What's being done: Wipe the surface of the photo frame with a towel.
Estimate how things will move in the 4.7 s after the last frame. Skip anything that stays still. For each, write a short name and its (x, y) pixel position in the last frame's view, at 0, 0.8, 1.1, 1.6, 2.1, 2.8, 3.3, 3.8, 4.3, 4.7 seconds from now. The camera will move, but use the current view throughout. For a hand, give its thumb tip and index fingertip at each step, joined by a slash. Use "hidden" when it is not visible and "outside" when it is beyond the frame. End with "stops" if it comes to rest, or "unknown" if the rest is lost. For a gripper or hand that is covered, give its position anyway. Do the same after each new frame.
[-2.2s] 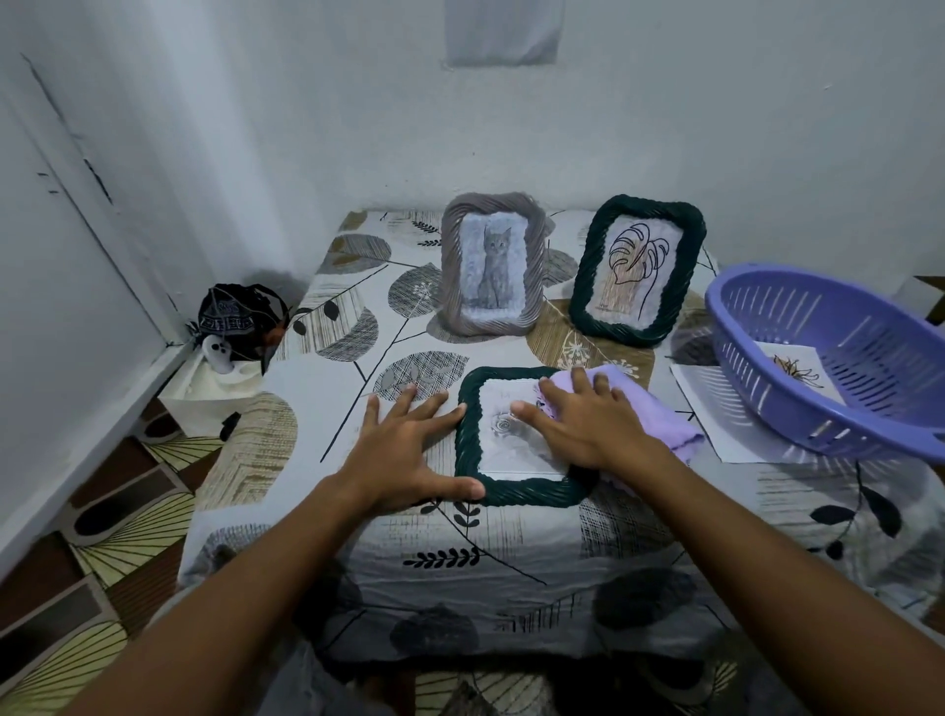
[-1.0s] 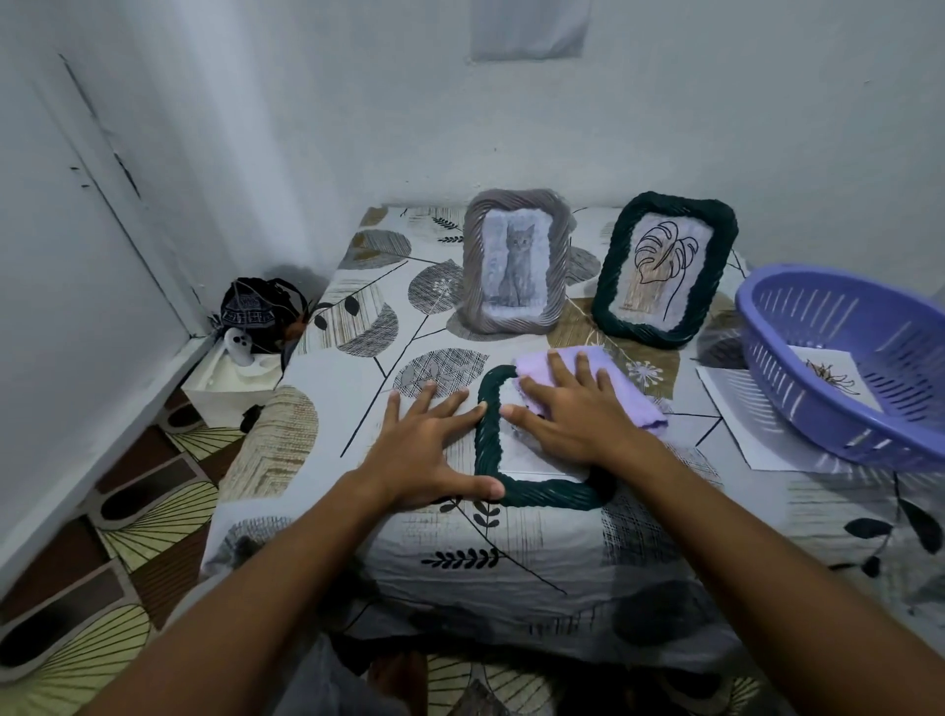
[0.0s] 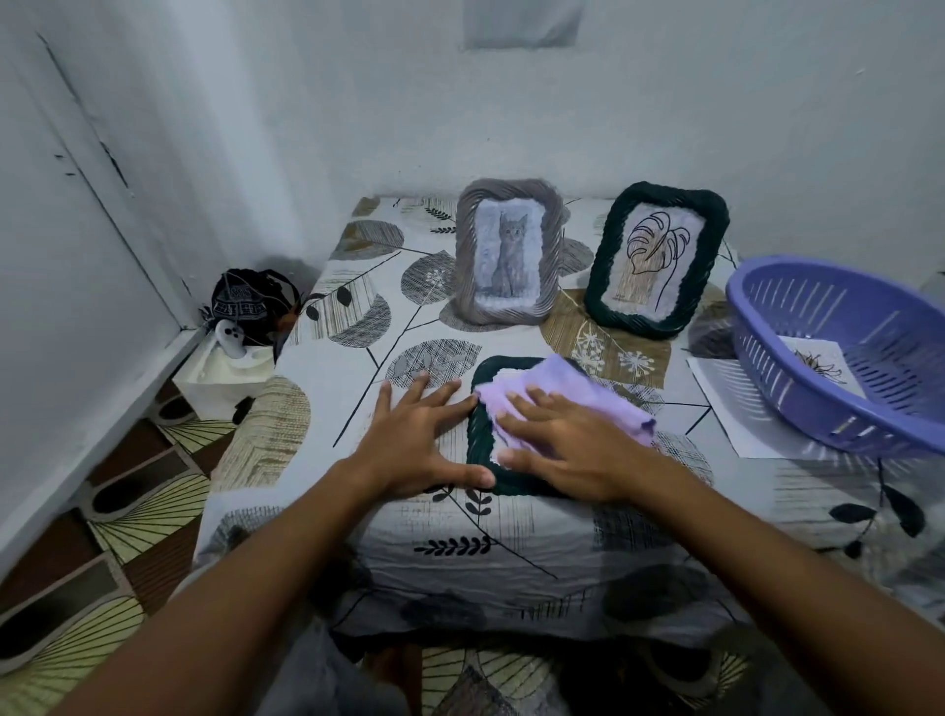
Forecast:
purple towel: (565, 393) (572, 391) (595, 394) (604, 392) (609, 389) (600, 391) (563, 407) (565, 372) (566, 422) (612, 422)
right hand: (501, 455)/(491, 408) (521, 450)/(499, 420) (562, 434)/(537, 421) (557, 431)/(539, 411) (562, 425)/(548, 414) (556, 424)/(541, 399) (505, 458)/(492, 433) (479, 399)/(496, 367) (501, 479)/(487, 438) (546, 445)/(549, 442)

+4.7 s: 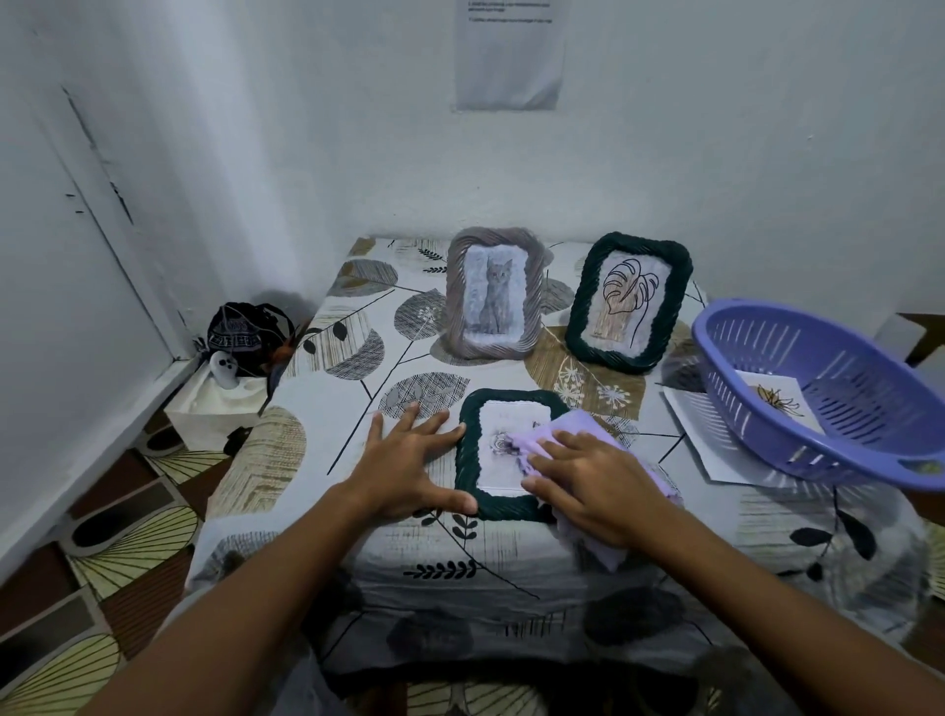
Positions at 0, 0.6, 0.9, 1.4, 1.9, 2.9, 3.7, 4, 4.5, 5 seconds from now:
purple towel: (588, 450) (552, 448) (548, 468) (551, 470) (551, 444) (546, 449) (500, 396) (506, 400) (463, 417) (338, 420)
left hand: (479, 505)/(467, 418) (478, 506)/(467, 417) (479, 508)/(467, 417) (481, 509)/(465, 418) (481, 510)/(466, 420) (481, 503)/(462, 418) (408, 347)/(481, 396) (485, 389)/(503, 386) (436, 380)/(444, 375) (314, 419)/(315, 390)
right hand: (527, 470)/(531, 469) (488, 500)/(478, 453) (518, 584)/(503, 461) (507, 550)/(509, 484) (505, 461)/(513, 442) (549, 416)/(560, 410) (546, 376)/(532, 356) (566, 394)/(540, 330) (506, 370)/(487, 396) (376, 409)/(382, 384)

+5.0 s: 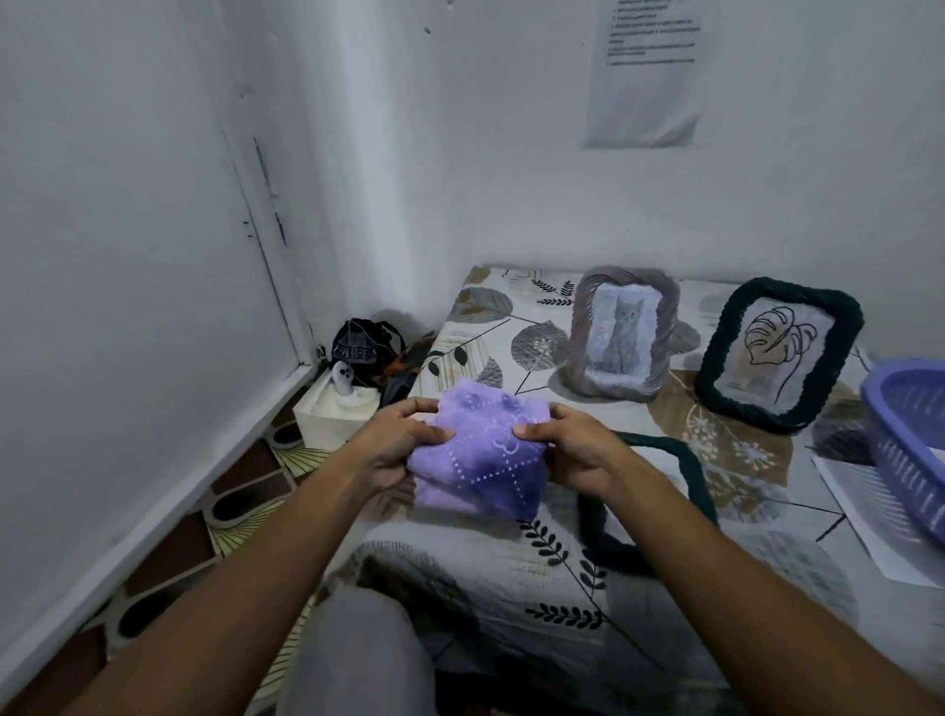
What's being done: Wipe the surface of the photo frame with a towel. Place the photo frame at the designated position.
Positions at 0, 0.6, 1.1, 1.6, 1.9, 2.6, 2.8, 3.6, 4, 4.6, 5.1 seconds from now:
purple towel: (481, 449) (447, 461) (451, 453) stops
green photo frame with rose sketch: (653, 490) (653, 490) (653, 490) (653, 504) (658, 500) (669, 444) (651, 433) (482, 332) (480, 329) (482, 332) (486, 332)
left hand: (449, 442)/(451, 414) (418, 451)/(411, 404) (495, 420)/(487, 399) (587, 460)/(590, 448) (590, 457)/(598, 451) (596, 395)/(624, 424) (576, 382)/(619, 405) (435, 303)/(462, 308) (438, 301)/(463, 309) (440, 305)/(468, 314) (411, 295)/(421, 301)
right hand: (508, 440)/(510, 414) (478, 458)/(499, 389) (583, 424)/(580, 418) (694, 481)/(700, 489) (707, 480)/(711, 481) (722, 435)/(720, 410) (704, 422)/(696, 395) (549, 329)/(522, 339) (545, 328)/(519, 337) (545, 333)/(523, 344) (550, 317)/(541, 327)

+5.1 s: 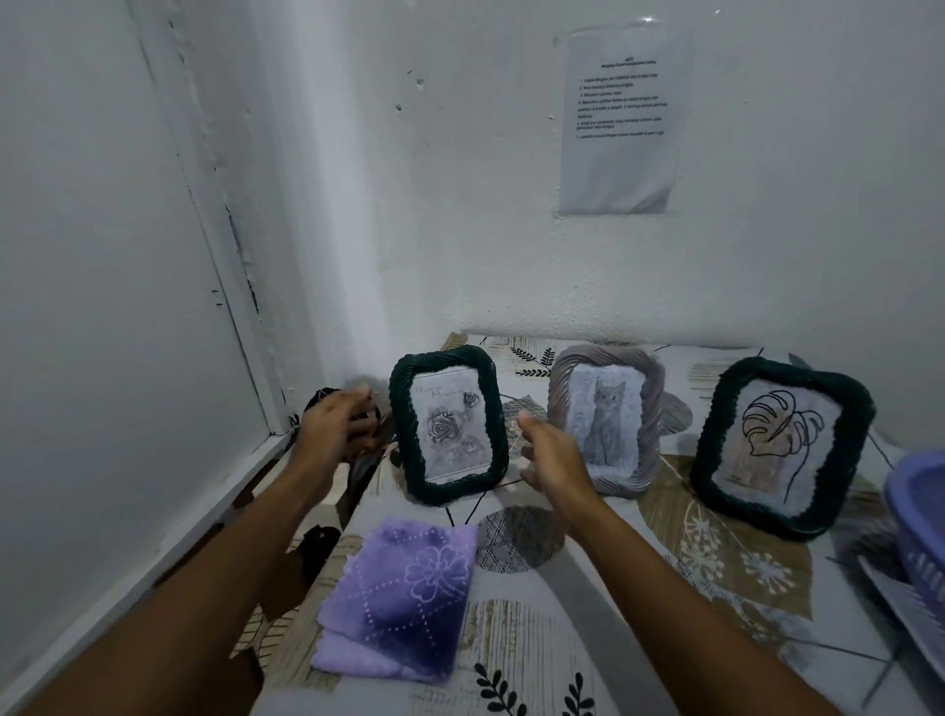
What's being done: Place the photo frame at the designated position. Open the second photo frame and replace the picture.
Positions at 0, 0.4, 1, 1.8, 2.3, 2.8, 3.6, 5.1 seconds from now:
gray photo frame: (605, 418) (605, 418) (608, 423) (633, 516) (664, 522) (653, 583) (623, 637) (614, 630)
brown backing board with stand: hidden hidden hidden hidden hidden (648, 578) (622, 631) (613, 626)
cat picture with white back: (605, 418) (605, 418) (607, 423) (632, 515) hidden hidden hidden hidden
left hand: (362, 386)/(375, 391) (488, 322)/(492, 312) (555, 404)/(562, 410) (555, 475)/(551, 457) (668, 456)/(630, 445) (578, 509)/(585, 512) (552, 551)/(550, 568) (566, 540)/(545, 550)
right hand: (521, 410)/(514, 417) (642, 349)/(626, 370) (659, 429)/(658, 420) (703, 539)/(691, 512) (687, 518)/(678, 481) (737, 511)/(701, 543) (682, 566)/(685, 598) (655, 552)/(677, 578)

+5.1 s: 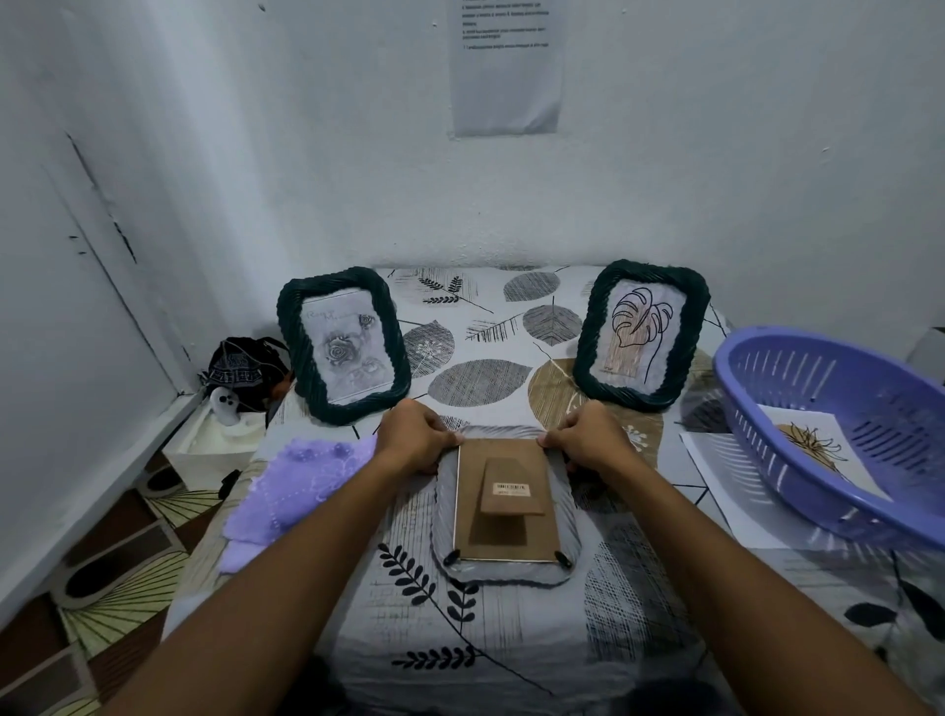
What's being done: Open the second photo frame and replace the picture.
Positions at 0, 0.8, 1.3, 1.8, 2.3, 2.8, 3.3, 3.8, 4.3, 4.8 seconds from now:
gray photo frame: (505, 503) (505, 521) (507, 554) (511, 581) (510, 580) (511, 575) (506, 556) (428, 555) (412, 568) (412, 568)
brown backing board with stand: (505, 500) (503, 504) (503, 500) (506, 505) (505, 505) (505, 503) (505, 501) (452, 502) stops
left hand: (464, 438)/(445, 449) (499, 442)/(451, 456) (500, 500)/(451, 474) (456, 551)/(426, 504) (458, 553)/(432, 511) (445, 550)/(433, 516) (451, 438)/(441, 462) (388, 413)/(382, 440) (414, 428)/(413, 458) (402, 418)/(411, 449)
right hand: (538, 437)/(556, 454) (507, 435)/(551, 452) (510, 492)/(560, 488) (554, 547)/(575, 528) (552, 552)/(574, 522) (571, 553)/(574, 527) (556, 459)/(567, 479) (505, 458)/(515, 481) (486, 479)/(476, 486) (467, 495)/(464, 479)

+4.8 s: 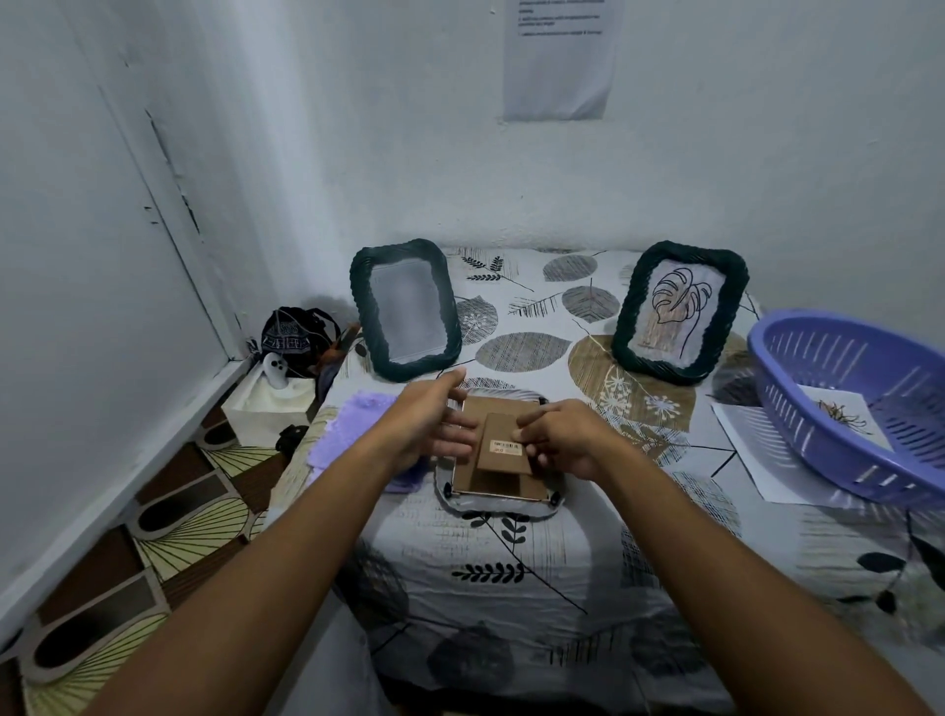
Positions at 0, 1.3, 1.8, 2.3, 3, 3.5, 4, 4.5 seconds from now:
brown backing board with stand: (501, 447) (503, 427) (577, 431) (619, 447) (611, 464) stops
cat picture with white back: hidden (509, 464) (509, 464) (511, 439) stops
left hand: (466, 370)/(470, 399) (461, 427)/(466, 415) (521, 428)/(498, 383) (561, 534)/(561, 431) (561, 500)/(553, 416) (505, 451)/(491, 401) (501, 446)/(484, 389) (501, 445)/(488, 389)
right hand: (518, 442)/(514, 429) (534, 415)/(531, 419) (606, 428)/(595, 409) (643, 444)/(634, 427) (644, 417)/(641, 418) (564, 425)/(552, 429) (535, 421)/(540, 417) (534, 425)/(542, 422)

